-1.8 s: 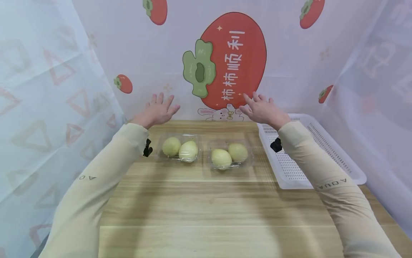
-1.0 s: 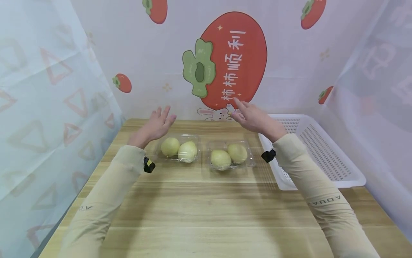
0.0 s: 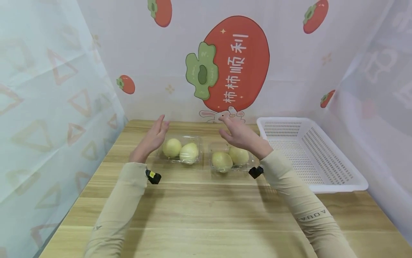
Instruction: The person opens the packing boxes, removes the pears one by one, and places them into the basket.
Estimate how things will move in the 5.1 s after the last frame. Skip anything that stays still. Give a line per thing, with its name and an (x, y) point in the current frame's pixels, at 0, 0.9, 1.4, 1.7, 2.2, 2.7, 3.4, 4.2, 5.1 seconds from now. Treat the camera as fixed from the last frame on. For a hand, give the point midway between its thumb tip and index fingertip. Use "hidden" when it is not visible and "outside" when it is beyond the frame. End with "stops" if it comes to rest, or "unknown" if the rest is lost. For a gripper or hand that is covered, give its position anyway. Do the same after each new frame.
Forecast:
left hand: (161, 117) (153, 130) (152, 137) (153, 139) (155, 140) (156, 142) (156, 146) stops
right hand: (215, 125) (199, 144) (192, 151) (188, 154) (183, 159) (182, 159) (179, 160) (181, 165) (185, 162)

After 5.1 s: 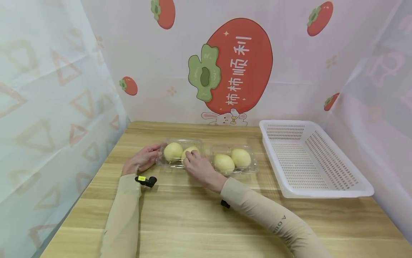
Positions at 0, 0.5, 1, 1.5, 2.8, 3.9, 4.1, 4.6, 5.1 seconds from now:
right hand: (187, 164) (185, 161) (189, 163) (191, 163) (176, 164) (174, 163) (173, 164) (169, 165) (169, 164)

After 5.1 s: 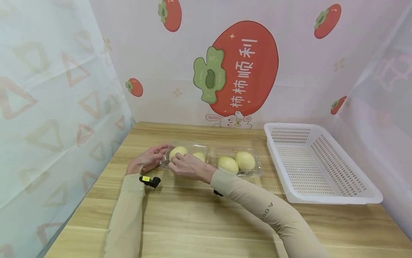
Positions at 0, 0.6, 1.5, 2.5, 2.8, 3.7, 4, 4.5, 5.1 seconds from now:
left hand: (164, 151) (165, 152) (169, 148) (169, 149) (167, 147) (164, 142) stops
right hand: (173, 165) (169, 166) (172, 146) (187, 125) (192, 122) (183, 131) (175, 138) (169, 149) (166, 156)

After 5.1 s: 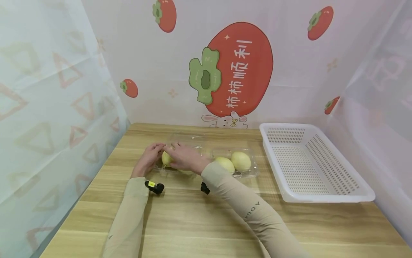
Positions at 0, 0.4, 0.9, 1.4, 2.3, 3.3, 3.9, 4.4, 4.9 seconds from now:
pale yellow pear: (169, 157) (169, 156) (169, 157) (168, 157) (170, 150) (188, 127) (220, 107) (242, 101) (264, 104)
right hand: (162, 157) (161, 159) (160, 160) (160, 161) (159, 156) (182, 124) (226, 99) (250, 90) (270, 93)

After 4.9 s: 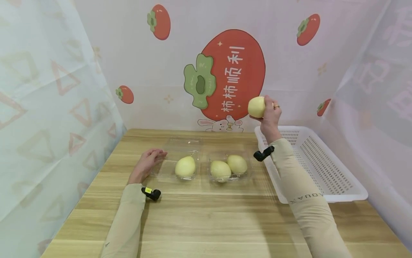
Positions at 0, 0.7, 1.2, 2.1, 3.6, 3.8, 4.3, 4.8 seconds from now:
pale yellow pear: (257, 107) (281, 112) (296, 121) (299, 139) (298, 151) stops
right hand: (263, 97) (285, 101) (297, 111) (294, 131) (293, 138) (294, 135) (291, 127) (283, 120)

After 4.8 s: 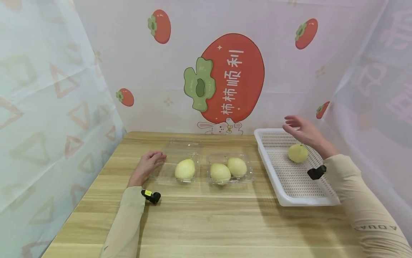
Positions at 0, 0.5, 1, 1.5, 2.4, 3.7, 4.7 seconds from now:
right hand: (282, 123) (258, 117) (234, 125) (215, 134) (186, 149) (170, 163) (166, 170)

